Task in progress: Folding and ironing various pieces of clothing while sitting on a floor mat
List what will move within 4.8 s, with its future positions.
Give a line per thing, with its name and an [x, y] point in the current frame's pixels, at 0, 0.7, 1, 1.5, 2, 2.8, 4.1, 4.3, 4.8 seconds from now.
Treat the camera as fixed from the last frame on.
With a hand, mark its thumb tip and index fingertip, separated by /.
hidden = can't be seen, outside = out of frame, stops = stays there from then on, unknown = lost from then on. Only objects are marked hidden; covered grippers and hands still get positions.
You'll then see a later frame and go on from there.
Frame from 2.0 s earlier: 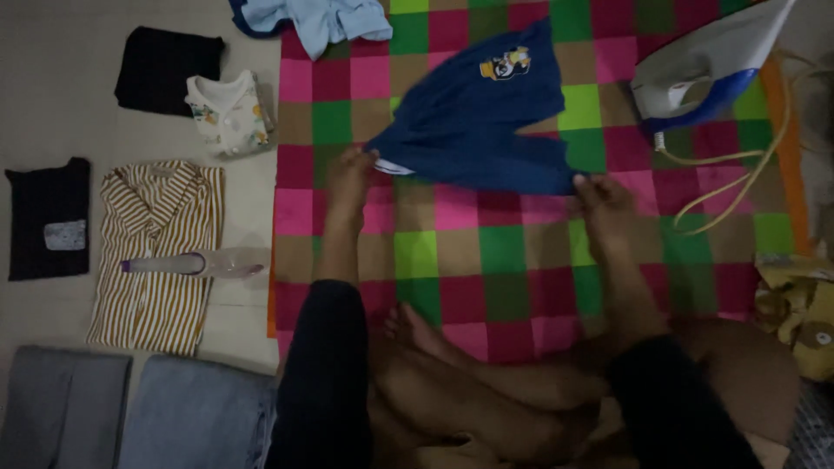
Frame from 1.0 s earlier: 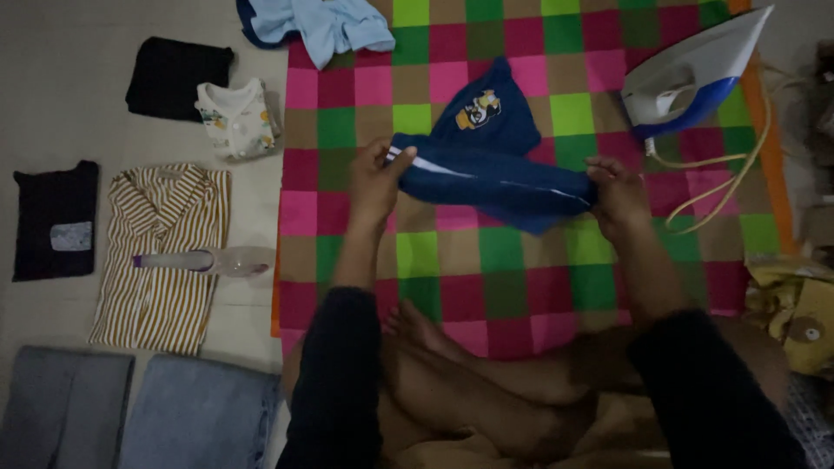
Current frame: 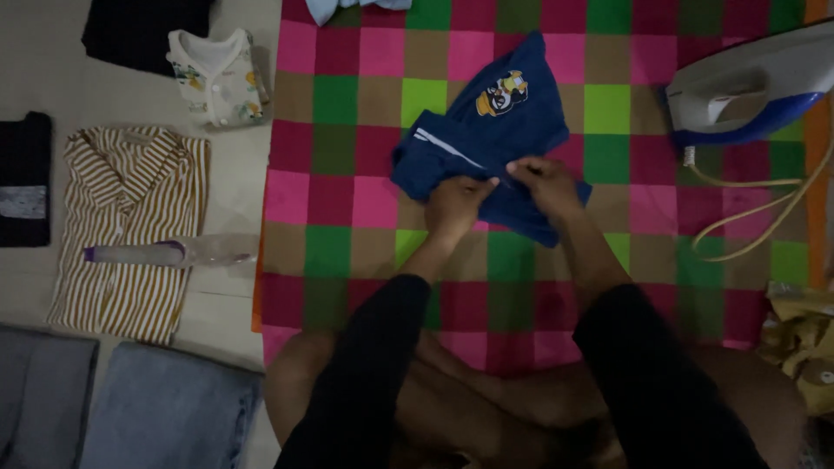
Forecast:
navy blue shorts with cartoon patch and white stripes: [489, 146] [488, 143] [494, 142] [493, 139] [500, 140] [491, 147] [507, 150] [497, 149] [497, 155]
left hand: [498, 180]/[483, 199] [504, 181]/[497, 196] [509, 182]/[504, 193] [510, 186]/[500, 189] [512, 226]/[502, 229] [480, 182]/[480, 199] [485, 182]/[483, 192] [499, 181]/[498, 197] [462, 176]/[459, 190]
right hand: [509, 169]/[508, 172] [525, 165]/[523, 173] [534, 156]/[536, 165] [527, 160]/[523, 165] [516, 197]/[510, 197] [531, 194]/[529, 190] [540, 189]/[543, 195] [524, 195]/[526, 198] [522, 208]/[522, 215]

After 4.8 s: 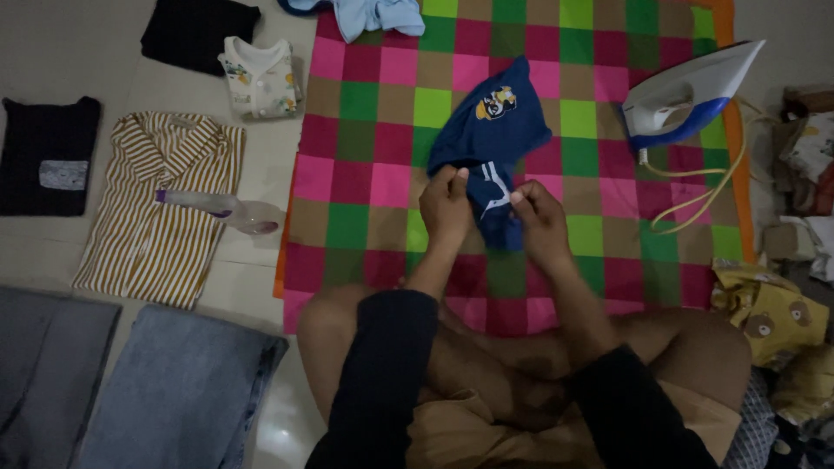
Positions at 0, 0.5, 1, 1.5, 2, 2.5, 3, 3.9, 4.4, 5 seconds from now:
left hand: [464, 168]/[460, 182] [454, 163]/[452, 183] [500, 184]/[490, 194] [500, 176]/[488, 191] [491, 172]/[486, 182] [479, 160]/[483, 171] [503, 176]/[493, 193] [488, 172]/[492, 186] [505, 182]/[500, 190] [504, 188]/[495, 200]
right hand: [512, 197]/[511, 204] [504, 205]/[504, 213] [522, 172]/[513, 196] [509, 177]/[498, 187] [508, 179]/[505, 203] [503, 181]/[499, 194] [513, 176]/[502, 186] [513, 171]/[509, 193] [511, 179]/[512, 194] [521, 172]/[530, 183]

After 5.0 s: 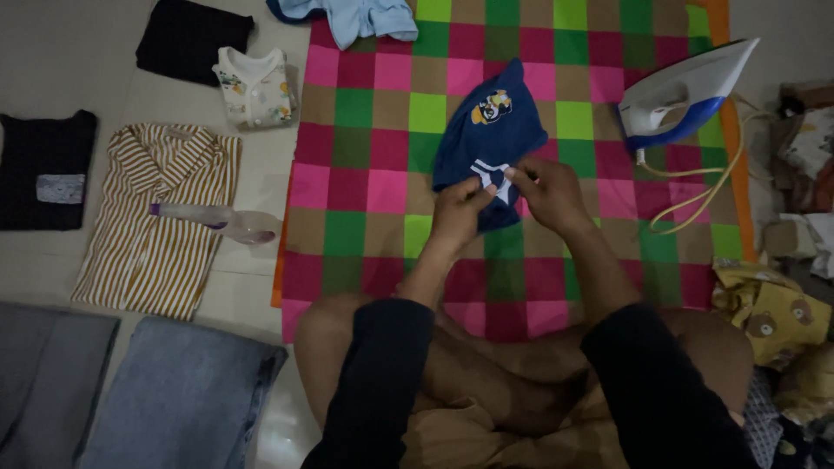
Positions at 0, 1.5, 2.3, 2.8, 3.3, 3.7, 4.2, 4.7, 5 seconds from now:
left hand: [492, 188]/[484, 201] [484, 176]/[471, 196] [510, 215]/[493, 213] [463, 159]/[450, 182] [522, 213]/[510, 174] [510, 207]/[506, 191] [503, 211]/[503, 204] [497, 207]/[494, 202] [494, 206]/[494, 197]
right hand: [507, 172]/[517, 182] [493, 204]/[499, 200] [532, 171]/[532, 172] [482, 245]/[491, 208] [540, 188]/[526, 191] [541, 193]/[529, 189] [574, 187]/[571, 172] [537, 207]/[537, 179] [516, 216]/[518, 205]

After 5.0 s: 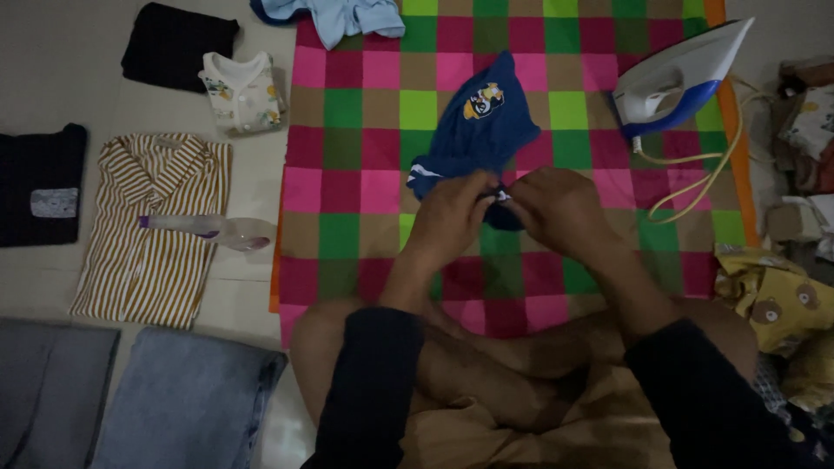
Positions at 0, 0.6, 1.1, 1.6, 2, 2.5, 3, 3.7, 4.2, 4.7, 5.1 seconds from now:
navy blue shorts with cartoon patch and white stripes: [480, 143] [477, 144] [478, 144] [475, 155] [476, 169] [483, 175] [488, 212] [447, 188] [455, 186] [461, 184] [476, 195]
left hand: [489, 198]/[488, 189] [509, 219]/[499, 220] [501, 225]/[501, 219] [501, 236]/[488, 226] [460, 208]/[465, 193] [489, 219]/[485, 226] [437, 178]/[437, 176] [471, 258]/[468, 208] [476, 239]/[475, 197] [463, 238]/[462, 215] [469, 287]/[447, 266]
right hand: [512, 208]/[514, 196] [539, 219]/[534, 208] [565, 204]/[554, 197] [556, 236]/[553, 225] [522, 210]/[519, 199] [473, 132]/[484, 135] [533, 169]/[522, 169] [538, 286]/[532, 272] [476, 192]/[475, 165] [499, 271]/[502, 245] [495, 262]/[498, 253]

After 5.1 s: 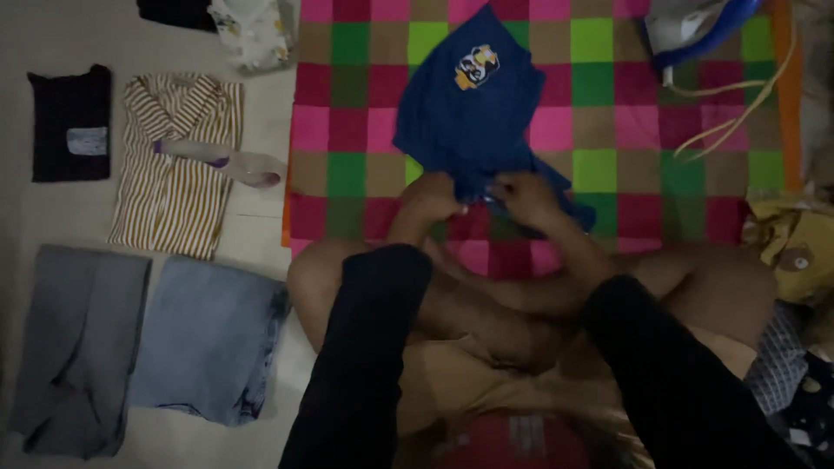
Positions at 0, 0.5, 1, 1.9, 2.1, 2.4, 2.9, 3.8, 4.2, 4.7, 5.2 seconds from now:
navy blue shorts with cartoon patch and white stripes: [474, 124] [466, 120] [463, 119] [453, 115] [459, 121] [456, 140] [456, 155] [458, 147] [462, 152] [454, 142] [454, 150]
left hand: [467, 214]/[446, 197] [457, 117]/[455, 107] [474, 141]/[462, 86] [473, 134]/[477, 79] [470, 134]/[468, 75] [467, 130]/[462, 77] [461, 123]/[452, 77] [481, 125]/[480, 118] [476, 121]/[482, 119] [486, 146]/[490, 133] [442, 102]/[449, 87]
right hand: [493, 192]/[497, 185] [495, 150]/[495, 155] [494, 121]/[494, 137] [484, 134]/[482, 111] [488, 138]/[488, 122] [513, 118]/[506, 114] [504, 125]/[500, 119] [504, 120]/[502, 118] [530, 95]/[518, 101] [497, 107]/[491, 110] [474, 164]/[478, 148]

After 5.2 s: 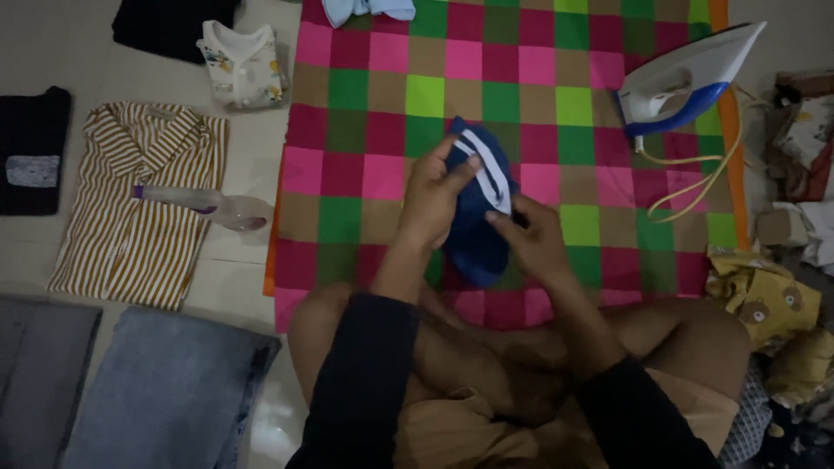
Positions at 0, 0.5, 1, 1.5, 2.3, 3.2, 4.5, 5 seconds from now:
navy blue shorts with cartoon patch and white stripes: [478, 202] [479, 209] [470, 192] [462, 172] [466, 192] [469, 192] [490, 199] [480, 197]
left hand: [478, 156]/[483, 141] [472, 155]/[467, 138] [526, 194]/[510, 188] [517, 186]/[509, 179] [515, 182]/[514, 184] [511, 175]/[521, 193] [507, 175]/[523, 197] [518, 180]/[518, 196]
right hand: [494, 216]/[498, 200] [508, 199]/[496, 205] [532, 178]/[527, 182] [524, 180]/[526, 180] [537, 176]/[522, 180] [541, 176]/[525, 186] [553, 176]/[538, 185] [535, 195]/[532, 216]

